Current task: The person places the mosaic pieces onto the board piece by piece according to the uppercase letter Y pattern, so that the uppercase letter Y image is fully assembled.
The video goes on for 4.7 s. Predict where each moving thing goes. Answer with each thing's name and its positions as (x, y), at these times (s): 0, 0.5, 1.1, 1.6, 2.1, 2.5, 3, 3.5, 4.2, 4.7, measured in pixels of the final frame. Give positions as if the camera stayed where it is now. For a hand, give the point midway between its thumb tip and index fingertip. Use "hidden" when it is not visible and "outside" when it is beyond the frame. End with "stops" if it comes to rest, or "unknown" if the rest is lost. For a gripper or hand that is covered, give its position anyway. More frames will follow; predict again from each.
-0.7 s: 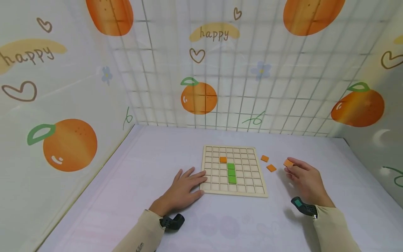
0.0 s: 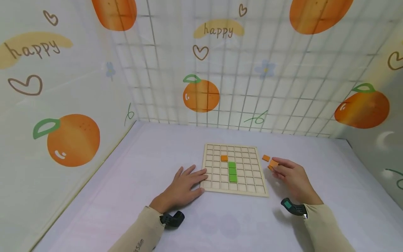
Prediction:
orange square mosaic tile: (274, 164) (251, 157) (236, 150) (227, 149) (222, 150) (219, 149) (219, 150) stops
right hand: (271, 162) (249, 155) (234, 149) (225, 147) (220, 148) (219, 147) (218, 147) stops

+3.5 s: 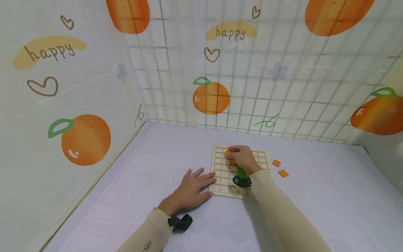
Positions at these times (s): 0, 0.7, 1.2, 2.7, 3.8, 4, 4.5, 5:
right hand: (226, 152) (224, 153) (226, 153) (235, 151) (288, 163) (290, 166) (284, 170) (282, 172)

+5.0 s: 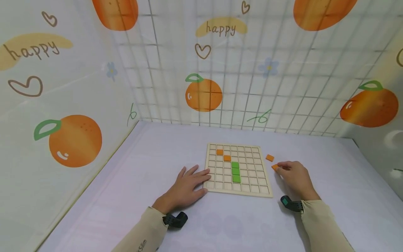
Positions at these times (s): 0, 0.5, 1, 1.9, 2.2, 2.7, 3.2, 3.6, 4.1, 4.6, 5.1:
orange square mosaic tile: (276, 167) (276, 167) (276, 167) (281, 160) (282, 159) (282, 160) (277, 160) (275, 162) (268, 161) (265, 157) (256, 155)
right hand: (275, 167) (274, 168) (275, 168) (281, 158) (283, 158) (283, 158) (277, 159) (275, 159) (267, 158) (264, 155) (256, 153)

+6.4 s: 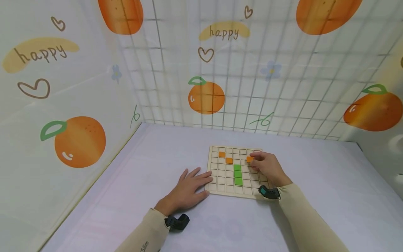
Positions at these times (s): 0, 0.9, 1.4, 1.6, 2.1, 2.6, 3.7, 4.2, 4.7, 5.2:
right hand: (248, 158) (246, 159) (246, 159) (247, 159) (246, 160) (246, 161) (278, 154) (280, 156) (274, 159) (271, 160)

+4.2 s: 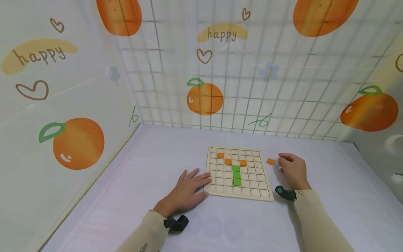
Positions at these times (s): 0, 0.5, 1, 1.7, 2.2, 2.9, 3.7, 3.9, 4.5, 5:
orange square mosaic tile: (271, 162) (270, 161) (270, 161) (272, 161) (270, 159) (263, 156) (254, 153) stops
right hand: (278, 156) (272, 159) (270, 161) (272, 161) (270, 159) (263, 154) (254, 152) (253, 152) stops

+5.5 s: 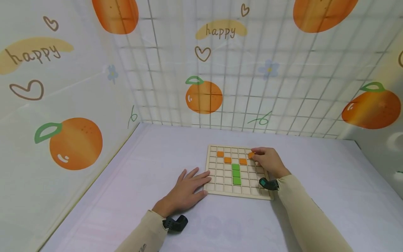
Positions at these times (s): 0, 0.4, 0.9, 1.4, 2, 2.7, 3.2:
right hand: (250, 153) (249, 153) (248, 154) (248, 154) (249, 154) (252, 152) (262, 153)

